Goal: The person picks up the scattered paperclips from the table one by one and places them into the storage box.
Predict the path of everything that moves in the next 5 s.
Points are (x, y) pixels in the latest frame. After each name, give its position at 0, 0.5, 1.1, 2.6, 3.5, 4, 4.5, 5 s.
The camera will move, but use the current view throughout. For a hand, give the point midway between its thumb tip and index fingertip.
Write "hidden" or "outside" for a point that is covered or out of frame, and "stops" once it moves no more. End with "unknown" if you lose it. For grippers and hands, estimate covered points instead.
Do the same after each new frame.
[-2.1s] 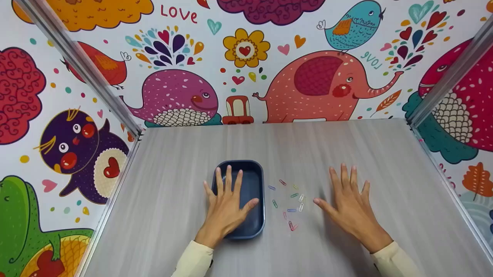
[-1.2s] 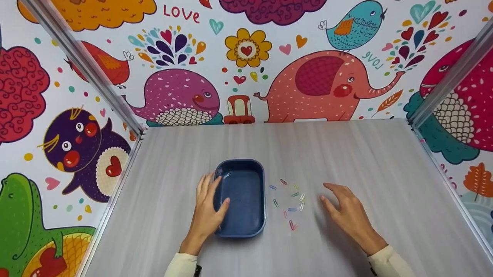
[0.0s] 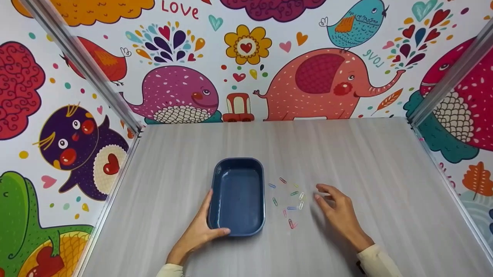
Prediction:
yellow paperclip: (303, 195) (303, 195) (303, 195) (304, 194) (301, 190) (299, 180) (283, 180) (269, 180)
right hand: (316, 194) (311, 191) (305, 197) (307, 200) (306, 196) (301, 185) (286, 186) (274, 186)

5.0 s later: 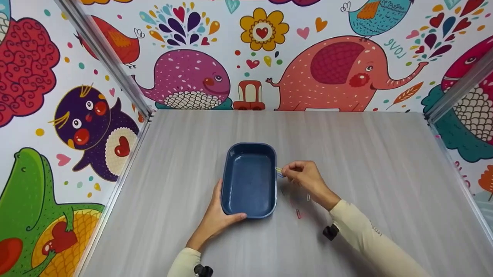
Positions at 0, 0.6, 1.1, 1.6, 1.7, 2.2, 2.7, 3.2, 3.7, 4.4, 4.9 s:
yellow paperclip: (279, 169) (266, 166) (254, 164) (245, 171) (244, 173) (239, 178) stops
right hand: (283, 176) (270, 171) (258, 169) (249, 175) (248, 176) (245, 180) (246, 183) (246, 169) (268, 167) (301, 181) (311, 183)

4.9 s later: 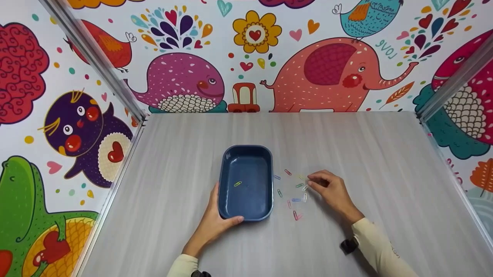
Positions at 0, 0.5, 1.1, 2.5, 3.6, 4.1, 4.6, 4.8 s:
white paperclip: (305, 187) (305, 187) (305, 187) (303, 184) (281, 181) (268, 183) (257, 183) (253, 185)
right hand: (307, 184) (306, 190) (306, 191) (307, 189) (285, 186) (272, 187) (261, 187) (257, 188)

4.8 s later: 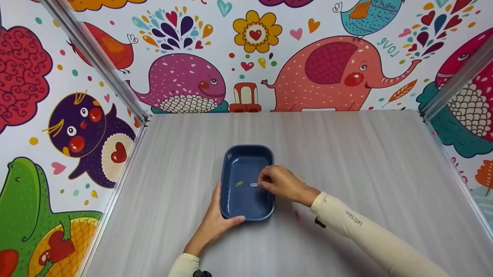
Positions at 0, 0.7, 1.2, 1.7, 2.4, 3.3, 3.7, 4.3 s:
white paperclip: (254, 185) (245, 193) (242, 192) stops
right hand: (258, 188) (248, 195) (246, 193) (243, 195) (240, 190) (257, 178) (271, 177) (291, 182)

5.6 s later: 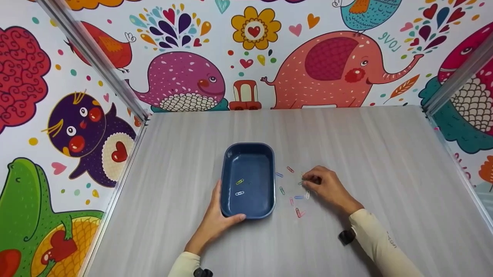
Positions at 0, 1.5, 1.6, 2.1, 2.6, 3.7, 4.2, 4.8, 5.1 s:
green paperclip: (301, 182) (301, 183) (300, 182) (301, 178) (297, 175) (270, 174) (261, 169) (253, 169) (249, 172)
right hand: (302, 185) (305, 188) (305, 188) (305, 183) (300, 181) (273, 179) (264, 174) (256, 173) (253, 174)

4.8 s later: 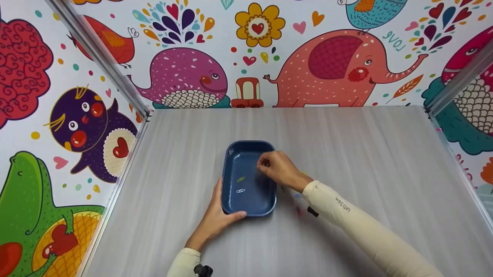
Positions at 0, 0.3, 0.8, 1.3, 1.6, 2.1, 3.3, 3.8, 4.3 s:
green paperclip: (254, 167) (250, 169) (243, 172) (240, 168) stops
right hand: (258, 171) (254, 172) (248, 173) (245, 171) (243, 169) (242, 168) (244, 166) (251, 164) (275, 159)

